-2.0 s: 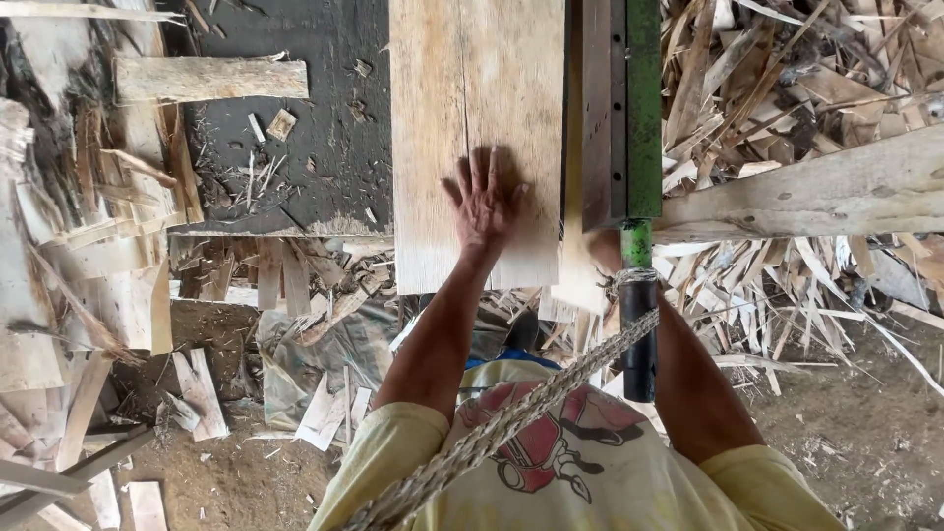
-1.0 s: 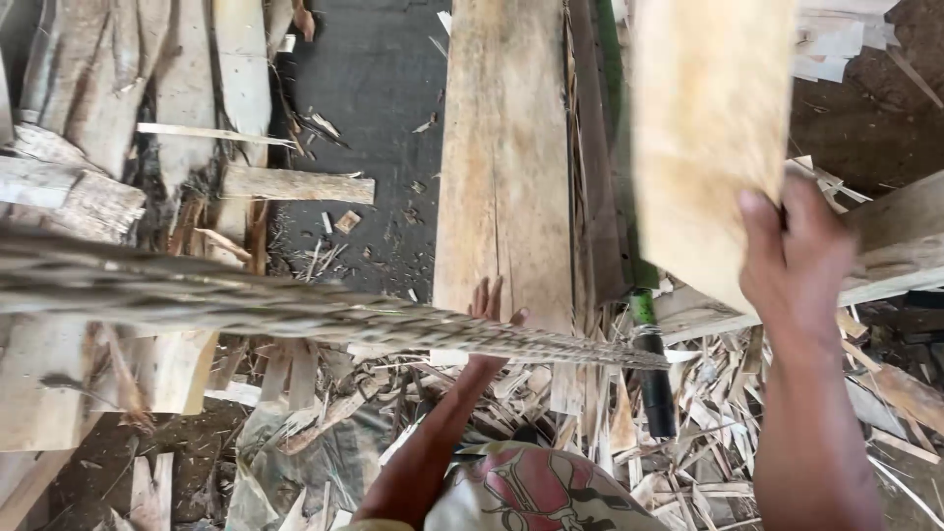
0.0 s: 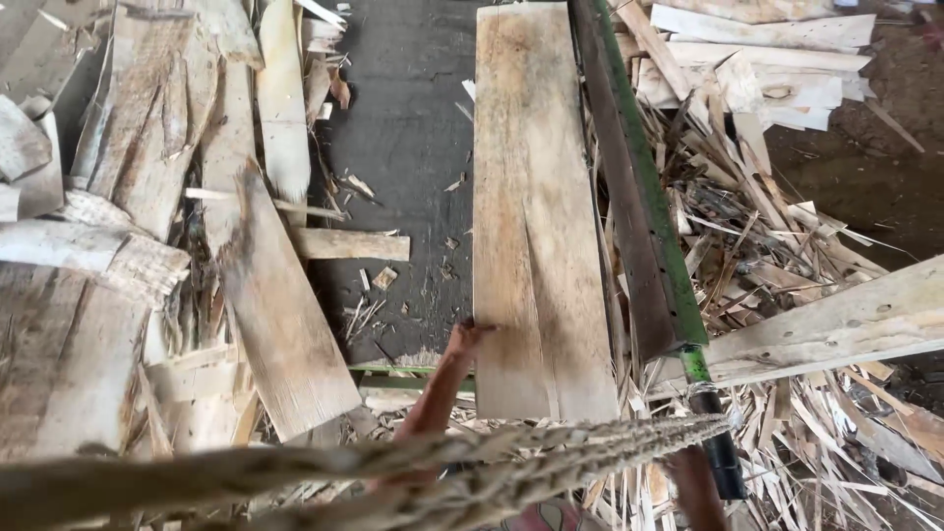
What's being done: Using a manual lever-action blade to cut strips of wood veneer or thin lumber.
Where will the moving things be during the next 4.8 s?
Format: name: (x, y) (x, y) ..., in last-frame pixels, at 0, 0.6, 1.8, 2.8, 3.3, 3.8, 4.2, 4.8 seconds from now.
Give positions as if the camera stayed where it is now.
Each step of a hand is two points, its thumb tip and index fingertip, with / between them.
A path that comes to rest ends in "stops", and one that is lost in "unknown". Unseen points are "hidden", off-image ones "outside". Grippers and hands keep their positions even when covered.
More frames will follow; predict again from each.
large rectangular veneer sheet: (537, 199) (516, 218) outside outside outside hidden hidden hidden
pale veneer offcut with a dark edge stain: (283, 317) (283, 317) (283, 317) (323, 321) (328, 317) (432, 332) (498, 338) (626, 291)
left hand: (491, 318)/(491, 321) (466, 335)/(466, 320) outside (342, 413)/(337, 391) (381, 394)/(357, 367) (419, 388)/(425, 375) (464, 415)/(471, 392) (602, 375)/(575, 337)
right hand: (666, 470)/(658, 442) (559, 417)/(552, 422) (178, 322)/(172, 306) (396, 407)/(407, 361) (397, 418)/(404, 403) (486, 399)/(518, 374) (526, 442)/(526, 423) (688, 402)/(678, 383)

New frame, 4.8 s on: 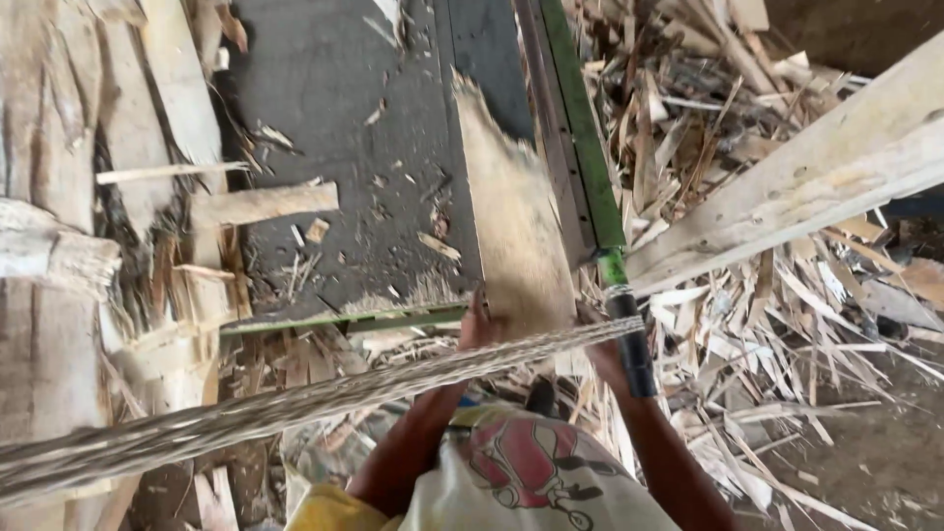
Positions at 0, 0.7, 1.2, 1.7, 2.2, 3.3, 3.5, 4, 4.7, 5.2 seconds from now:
pale veneer offcut with a dark edge stain: (516, 229) (522, 168) (521, 168) (522, 171) (478, 215) (434, 215) (442, 192) (456, 196) (434, 234) (399, 226)
green lever blade with black handle: (575, 133) (585, 159) (600, 148) (581, 171) (579, 159) (573, 157) (578, 156) (578, 173) (562, 139) (514, 88)
left hand: (502, 317)/(476, 282) (509, 238)/(489, 203) (497, 236)/(481, 200) (505, 237)/(490, 203) (424, 278)/(407, 238) (408, 258)/(414, 264) (418, 225)/(408, 223) (431, 235)/(421, 234) (419, 304)/(421, 305) (378, 297)/(380, 303)
right hand: (592, 332)/(588, 313) (634, 359)/(637, 319) (648, 340)/(662, 299) (607, 359)/(627, 339) (612, 355)/(630, 329) (612, 359)/(633, 334) (620, 354)/(640, 333) (624, 361)/(624, 344) (617, 331)/(613, 327) (513, 337)/(506, 339)

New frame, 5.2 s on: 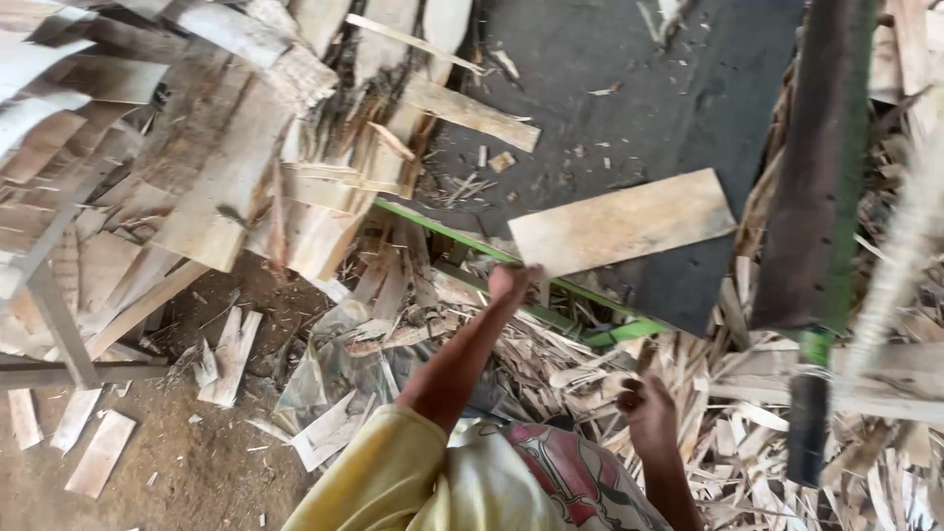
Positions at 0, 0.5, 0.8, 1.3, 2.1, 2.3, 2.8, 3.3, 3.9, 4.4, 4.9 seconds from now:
pale veneer offcut with a dark edge stain: (622, 223) (581, 284) (520, 244) (376, 161) hidden hidden hidden hidden hidden hidden hidden
ragged bark and veneer scrap: hidden hidden hidden hidden (399, 188) (398, 185) (424, 191) (530, 138) hidden hidden hidden
left hand: (539, 267)/(532, 272) (503, 329)/(507, 336) (453, 305)/(466, 299) (388, 255)/(395, 252) (430, 214)/(403, 191) (427, 205)/(402, 194) (421, 221)/(415, 224) (400, 210)/(388, 202) (376, 196)/(377, 201) (401, 211)/(407, 225) (452, 235)/(449, 233)
right hand: (651, 376)/(635, 372) (546, 341)/(560, 326) (528, 332)/(532, 303) (488, 267)/(481, 251) (450, 250)/(452, 241) (446, 252)/(447, 245) (444, 222)/(448, 219) (521, 152)/(530, 150) (440, 169)/(459, 156) (451, 172)/(452, 175) (411, 166)/(444, 141)

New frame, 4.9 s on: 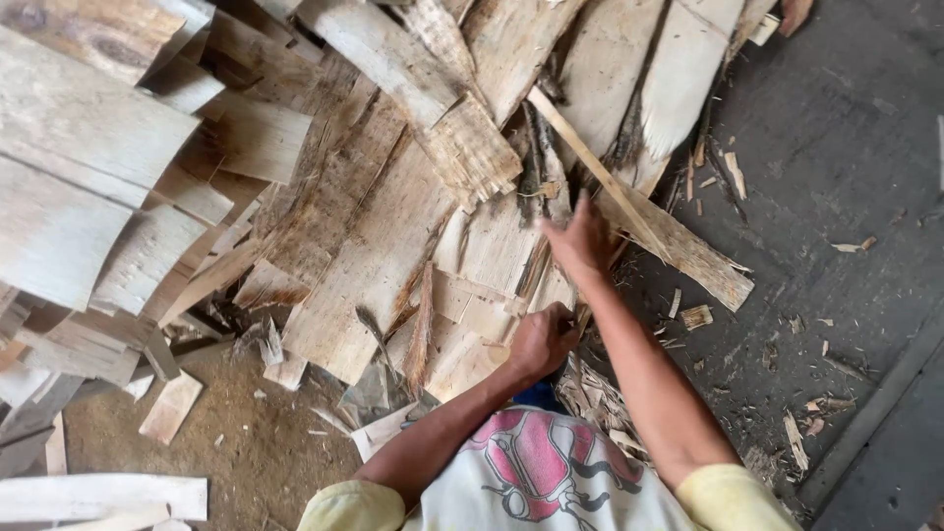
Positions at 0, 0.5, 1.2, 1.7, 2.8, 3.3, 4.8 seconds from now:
long thin pale wood sliver: (593, 165) (593, 165) (593, 165) (645, 148) hidden hidden hidden
long dark bark strip: (553, 199) (585, 251) (705, 382) hidden hidden hidden hidden
thin dark bark sliver: hidden hidden hidden hidden (617, 127) (627, 139) (620, 246)
left hand: (572, 331)/(568, 322) (552, 315)/(546, 306) (581, 173)/(575, 166) (616, 169)/(616, 174) (579, 245)/(574, 224) (554, 241)/(531, 210) (546, 235)/(530, 204)
right hand: (541, 213)/(595, 184) (574, 254)/(611, 240) (724, 427)/(714, 408) outside/(942, 349) outside (617, 175)/(632, 164) (614, 286)/(613, 280)

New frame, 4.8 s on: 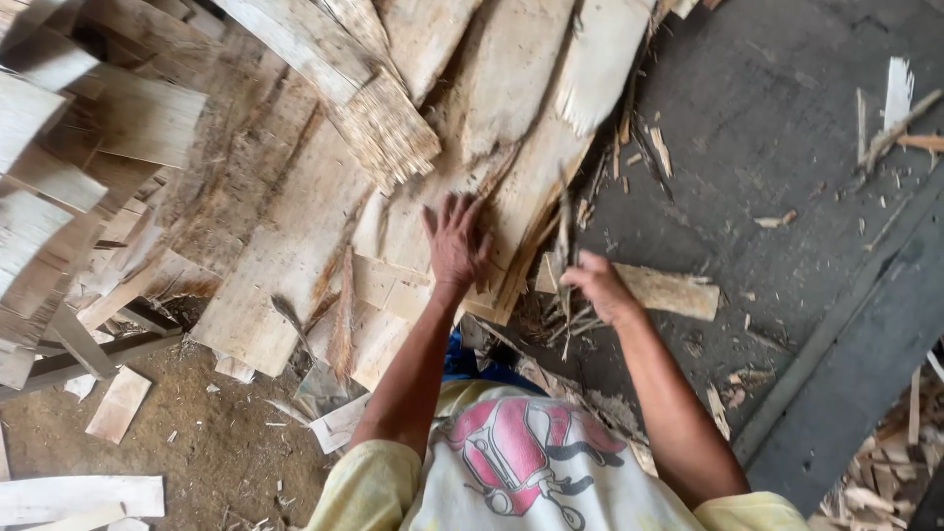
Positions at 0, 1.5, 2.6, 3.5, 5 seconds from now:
short tan rectangular veneer strip: (642, 288) (642, 316) (637, 325) (618, 272) hidden
left hand: (496, 229)/(479, 197) (488, 219)/(472, 188) (570, 297)/(564, 275) (574, 296)/(575, 301) (463, 267)/(435, 236)
right hand: (567, 280)/(567, 273) (632, 307)/(629, 294) (607, 328)/(629, 311) (577, 344)/(580, 328) (533, 251)/(537, 227)

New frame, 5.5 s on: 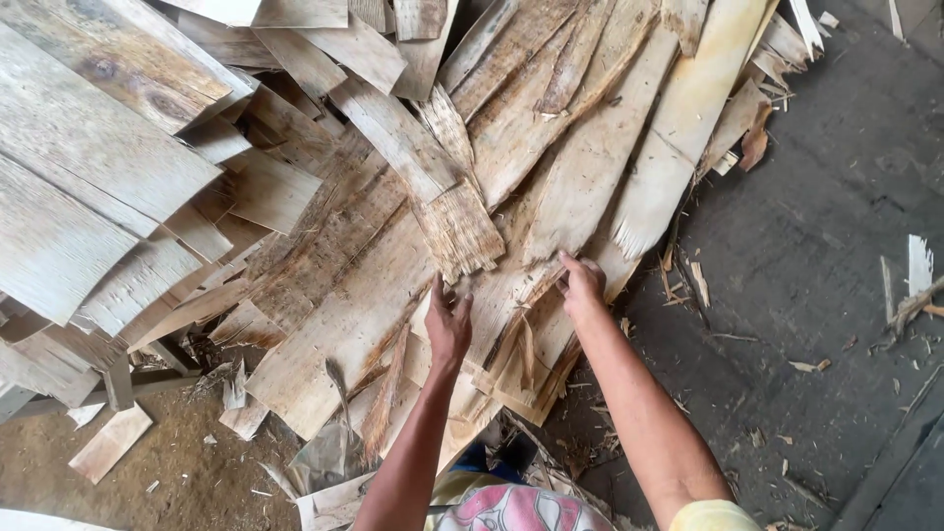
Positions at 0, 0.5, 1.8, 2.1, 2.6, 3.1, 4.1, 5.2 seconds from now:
rough ridged veneer piece with frayed end: (457, 221) (457, 221) (591, 285) (813, 306) (792, 252) stops
greyish curved veneer strip: (395, 136) (395, 136) (395, 136) (395, 136) (395, 136) (414, 112) (413, 149) hidden
long brown-streaked veneer sheet: (401, 258) (401, 258) (401, 258) (401, 258) (401, 258) (503, 137) (577, 201) (575, 214)
left hand: (469, 295)/(436, 274) (372, 291)/(333, 284) (462, 235)/(436, 224) (457, 229)/(440, 227) (444, 192)/(432, 192) (457, 167)/(460, 173) (464, 207)/(447, 195) (295, 275)/(249, 277)
right hand: (562, 255)/(578, 256) (613, 256)/(633, 246) (605, 380)/(607, 370) (724, 384)/(708, 370) (528, 265)/(546, 251) (506, 198)/(522, 188) (523, 218)/(526, 218) (475, 163)/(493, 132)

